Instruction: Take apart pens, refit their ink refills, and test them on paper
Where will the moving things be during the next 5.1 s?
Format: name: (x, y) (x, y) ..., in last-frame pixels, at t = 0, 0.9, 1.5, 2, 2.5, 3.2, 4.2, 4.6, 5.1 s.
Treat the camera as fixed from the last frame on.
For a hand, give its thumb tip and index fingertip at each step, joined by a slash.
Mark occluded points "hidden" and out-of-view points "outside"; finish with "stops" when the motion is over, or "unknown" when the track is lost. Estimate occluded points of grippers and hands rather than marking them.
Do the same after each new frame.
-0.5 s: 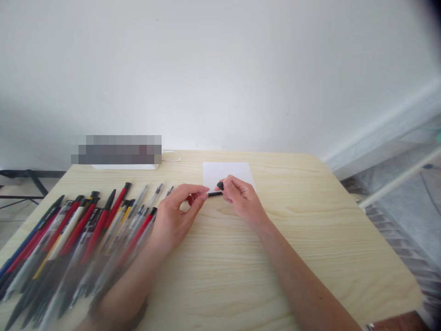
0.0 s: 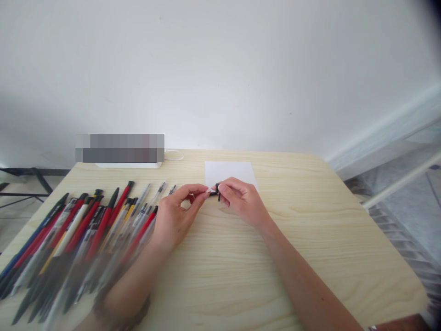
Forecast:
black pen barrel: (200, 195) (195, 197) (195, 198) (193, 197) (194, 196) (209, 194) (211, 193) (206, 195) (205, 195)
black pen top with clip: (218, 190) (211, 193) (213, 192) (212, 192) (213, 193) (235, 188) (234, 198) (226, 198) (236, 201)
left hand: (207, 196)/(206, 191) (207, 197)/(209, 194) (207, 196)/(208, 194) (205, 195)/(206, 195) (206, 195)/(206, 193) (209, 199)/(213, 195) (211, 200)/(215, 198) (211, 199)/(211, 195) (216, 202)/(219, 202)
right hand: (221, 188)/(216, 195) (218, 193)/(216, 188) (219, 194)/(219, 190) (216, 198)/(219, 193) (216, 197)/(219, 192) (239, 187)/(241, 186) (239, 191)/(236, 192) (233, 193)/(232, 194) (222, 202)/(220, 205)

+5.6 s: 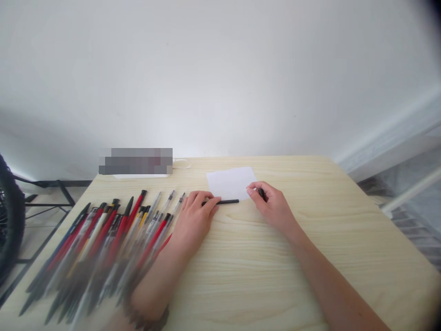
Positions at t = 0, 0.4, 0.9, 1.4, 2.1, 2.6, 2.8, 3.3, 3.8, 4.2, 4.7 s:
black pen barrel: (218, 202) (218, 201) (220, 202) (221, 198) (222, 200) (227, 203) (227, 203) (228, 203) (226, 202) stops
black pen top with clip: (263, 194) (264, 194) (266, 194) (266, 195) (261, 198) (263, 197) (262, 195) (264, 195) (258, 192) (255, 190) (251, 193)
left hand: (218, 208)/(222, 200) (218, 205)/(221, 199) (218, 203)/(224, 195) (219, 204)/(222, 197) (219, 205)/(223, 199) (222, 210)/(228, 202) (224, 210)/(230, 202) (223, 209)/(230, 201) (222, 208)/(228, 200) stops
right hand: (250, 191)/(249, 193) (251, 191)/(249, 192) (254, 190)/(251, 191) (253, 194)/(249, 194) (248, 198)/(246, 198) (251, 199)/(252, 200) (254, 198)/(253, 199) (256, 198)/(251, 197) (263, 188)/(255, 178) (258, 193)/(259, 187) (255, 196)/(256, 188)

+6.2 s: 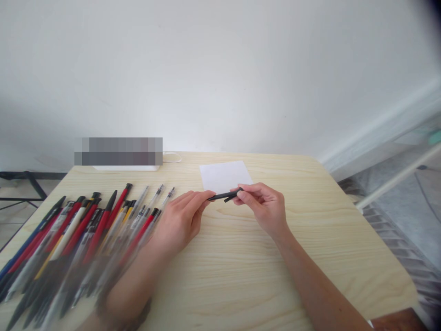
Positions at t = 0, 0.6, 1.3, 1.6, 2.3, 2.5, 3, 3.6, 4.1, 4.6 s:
black pen top with clip: (234, 193) (233, 191) (238, 191) (241, 188) (245, 184) (244, 184) (236, 189) (238, 184) (229, 191) (230, 193)
left hand: (207, 205)/(215, 196) (208, 204)/(216, 193) (216, 207)/(224, 195) (216, 206)/(222, 196) (214, 205)/(220, 196) (212, 203)/(217, 195) (210, 203)/(215, 194) (211, 204)/(215, 195) (209, 203)/(212, 195) (207, 203)/(212, 195)
right hand: (240, 196)/(239, 188) (240, 194)/(237, 187) (247, 187)/(234, 189) (250, 186)/(237, 184) (253, 181)/(242, 180) (252, 180)/(241, 179) (244, 185)/(231, 185) (248, 183)/(237, 179) (228, 196)/(223, 190) (230, 199)/(227, 189)

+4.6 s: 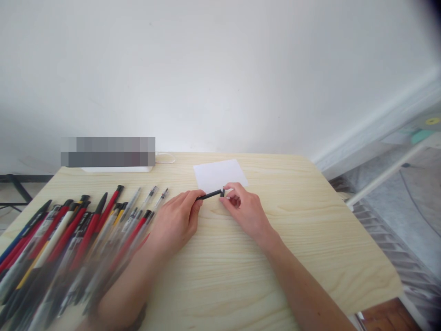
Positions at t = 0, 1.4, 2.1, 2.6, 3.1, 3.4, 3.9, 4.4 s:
black pen barrel: (201, 199) (202, 199) (187, 199) (188, 202) stops
left hand: (201, 204)/(205, 196) (201, 205)/(208, 196) (197, 206)/(215, 192) (208, 207)/(215, 198) stops
right hand: (224, 199)/(221, 190) (229, 194)/(224, 193) (224, 200)/(224, 197) (221, 205)/(223, 202) (223, 204)/(222, 199) (223, 204)/(221, 202) (225, 203)/(220, 196) (225, 201)/(222, 192)

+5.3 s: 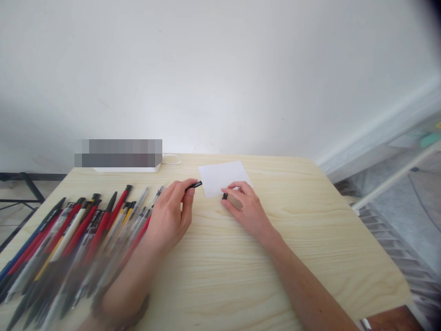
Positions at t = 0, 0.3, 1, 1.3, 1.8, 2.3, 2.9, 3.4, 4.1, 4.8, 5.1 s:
black pen barrel: (183, 191) (168, 188) (169, 190) (168, 191) (177, 192) (184, 199) stops
black pen top with clip: (225, 196) (225, 200) (228, 197) (229, 196) (232, 194) (232, 197) (227, 199) (225, 199) (227, 194) (214, 195) (212, 196)
small white plastic pen part: (194, 204) (186, 205) (186, 205) (184, 207) (210, 190) (206, 194) (203, 195) (205, 196) hidden hidden hidden
left hand: (193, 192)/(197, 183) (181, 186)/(182, 177) (181, 188)/(183, 181) (180, 188)/(182, 181) (188, 194)/(193, 185) (194, 203)/(204, 195) (197, 204)/(205, 196) (197, 204)/(205, 195) (196, 202)/(204, 194) (197, 203)/(205, 195) (198, 203)/(207, 194)
right hand: (226, 202)/(221, 192) (224, 204)/(222, 199) (199, 214)/(195, 206) (188, 211)/(184, 206) (214, 194)/(208, 194) (215, 194)/(207, 191) (208, 197)/(202, 195) (210, 198)/(201, 193) (229, 189)/(216, 186) (223, 195)/(222, 185) (222, 196)/(220, 188)

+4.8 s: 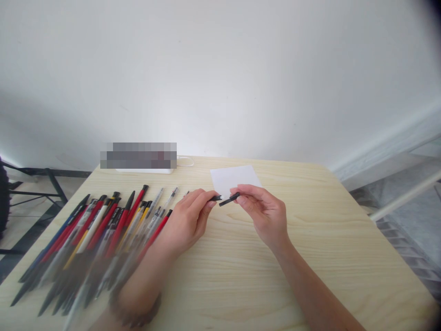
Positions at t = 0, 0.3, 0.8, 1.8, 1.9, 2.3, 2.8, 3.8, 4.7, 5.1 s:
black pen barrel: (201, 199) (201, 199) (199, 202) (198, 203) (198, 204) (197, 206) (196, 206) stops
black pen top with clip: (232, 199) (230, 199) (230, 199) (225, 203) (225, 203) (225, 206) (219, 213) (219, 215) (222, 208) (222, 209)
left hand: (212, 205)/(220, 198) (214, 205)/(222, 196) (214, 207)/(225, 192) (214, 209)/(224, 197) (215, 209)/(224, 198) (215, 211)/(223, 203) (223, 217)/(217, 218) (230, 220)/(214, 217) (221, 212)/(224, 197) (221, 214)/(226, 200)
right hand: (240, 199)/(238, 189) (238, 200)/(237, 192) (239, 201)/(237, 191) (234, 209)/(231, 201) (235, 209)/(232, 201) (230, 211)/(229, 203) (225, 220)/(223, 213) (228, 220)/(225, 214) (233, 215)/(225, 212) (232, 215)/(225, 212)

